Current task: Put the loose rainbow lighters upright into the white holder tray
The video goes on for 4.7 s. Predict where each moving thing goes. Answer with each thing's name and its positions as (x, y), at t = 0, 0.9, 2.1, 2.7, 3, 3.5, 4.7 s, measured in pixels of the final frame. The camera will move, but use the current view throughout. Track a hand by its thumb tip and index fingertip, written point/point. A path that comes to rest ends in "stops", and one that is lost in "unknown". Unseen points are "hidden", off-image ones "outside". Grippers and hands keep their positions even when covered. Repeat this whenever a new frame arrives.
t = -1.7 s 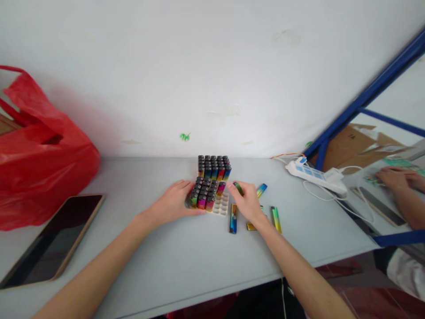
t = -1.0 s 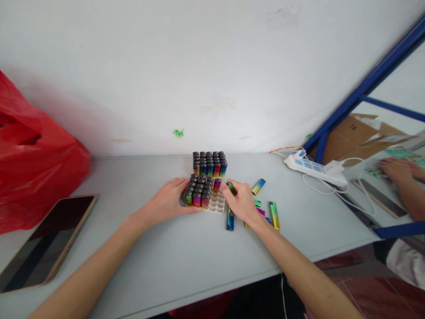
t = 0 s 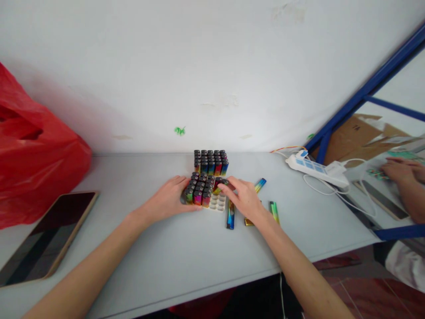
green-yellow rainbow lighter: (274, 213) (274, 213) (240, 182) (236, 182) (234, 185) (219, 190) (217, 189)
right hand: (219, 183)/(226, 192) (265, 186)/(267, 186) (230, 179)/(240, 190) (226, 180)/(233, 190) (229, 180)/(236, 192) (213, 191)/(223, 198) unknown

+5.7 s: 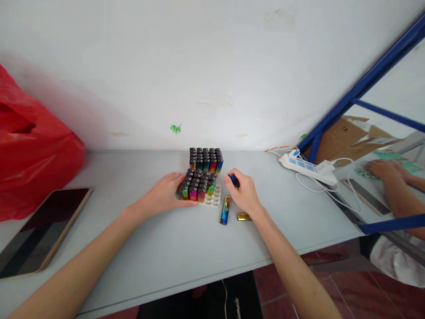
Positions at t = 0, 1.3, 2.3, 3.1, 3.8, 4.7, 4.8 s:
blue-yellow rainbow lighter: (234, 181) (212, 189) (212, 189) (212, 189) (212, 189) (212, 189) hidden
yellow-green rainbow lighter: (239, 196) (239, 196) (240, 191) (227, 169) (231, 177) (225, 191) (219, 192)
right hand: (224, 178)/(226, 183) (230, 177)/(235, 189) (248, 194)/(248, 191) (224, 164)/(224, 170) (220, 173)/(231, 186) (215, 185)/(220, 188) (214, 189)/(220, 190)

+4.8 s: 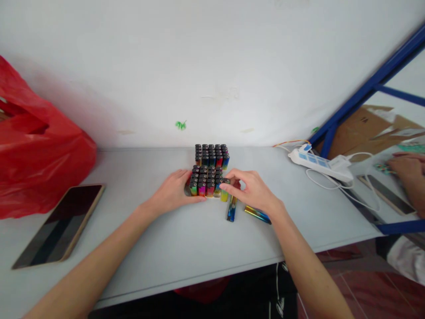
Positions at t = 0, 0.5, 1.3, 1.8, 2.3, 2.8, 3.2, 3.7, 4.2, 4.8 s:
yellow-green rainbow lighter: (225, 190) (221, 191) (214, 191) stops
blue-gold rainbow lighter: (258, 214) (258, 214) (258, 214) (266, 204) (233, 164) (234, 173) (236, 174) (234, 169) (225, 174) (223, 176)
left hand: (207, 198)/(198, 182) (208, 199)/(198, 182) (207, 198)/(197, 183) (202, 200)/(191, 186) (201, 200)/(194, 184) stops
right hand: (220, 186)/(226, 187) (219, 195)/(222, 191) (254, 196)/(258, 198) (264, 204)/(266, 199) (227, 151)/(230, 166) (231, 164)/(236, 180) (231, 162)/(236, 180) (231, 159)/(224, 167) (222, 173)/(223, 171) (255, 205)/(253, 197)

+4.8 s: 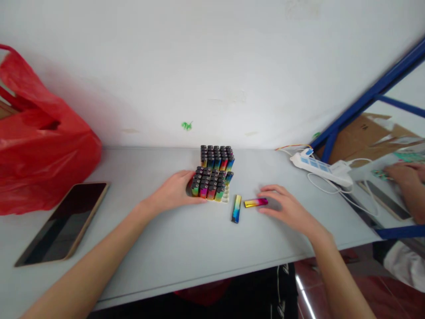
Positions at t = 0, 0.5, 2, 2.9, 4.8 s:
pink-gold rainbow lighter: (256, 203) (263, 180) (247, 178) (239, 180) (228, 179)
right hand: (258, 206)/(256, 198) (258, 167)/(255, 170) (233, 177)/(237, 182) (230, 181)/(230, 181) unknown

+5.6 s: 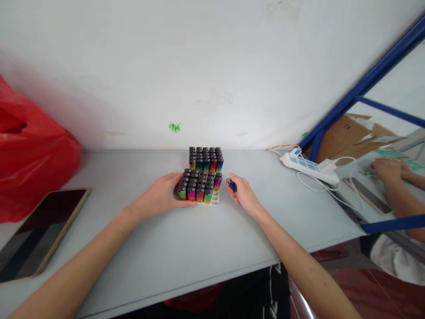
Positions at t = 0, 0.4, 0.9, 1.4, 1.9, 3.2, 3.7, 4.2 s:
white holder tray with lighters: (200, 189) (200, 189) (200, 189) (199, 189) (202, 180) (205, 177) (204, 184) (204, 185)
blue-gold rainbow lighter: (233, 185) (234, 184) (226, 185) (218, 188) (223, 179) stops
left hand: (195, 203)/(191, 186) (195, 203)/(191, 186) (196, 204)/(191, 187) (196, 203)/(190, 185) (200, 193)/(192, 174) (186, 143)/(197, 146) (185, 150)/(196, 149) (184, 172)/(184, 166)
right hand: (227, 174)/(232, 192) (231, 169)/(231, 189) (223, 181)/(225, 180) (217, 189)/(219, 190) (212, 192)/(218, 175) unknown

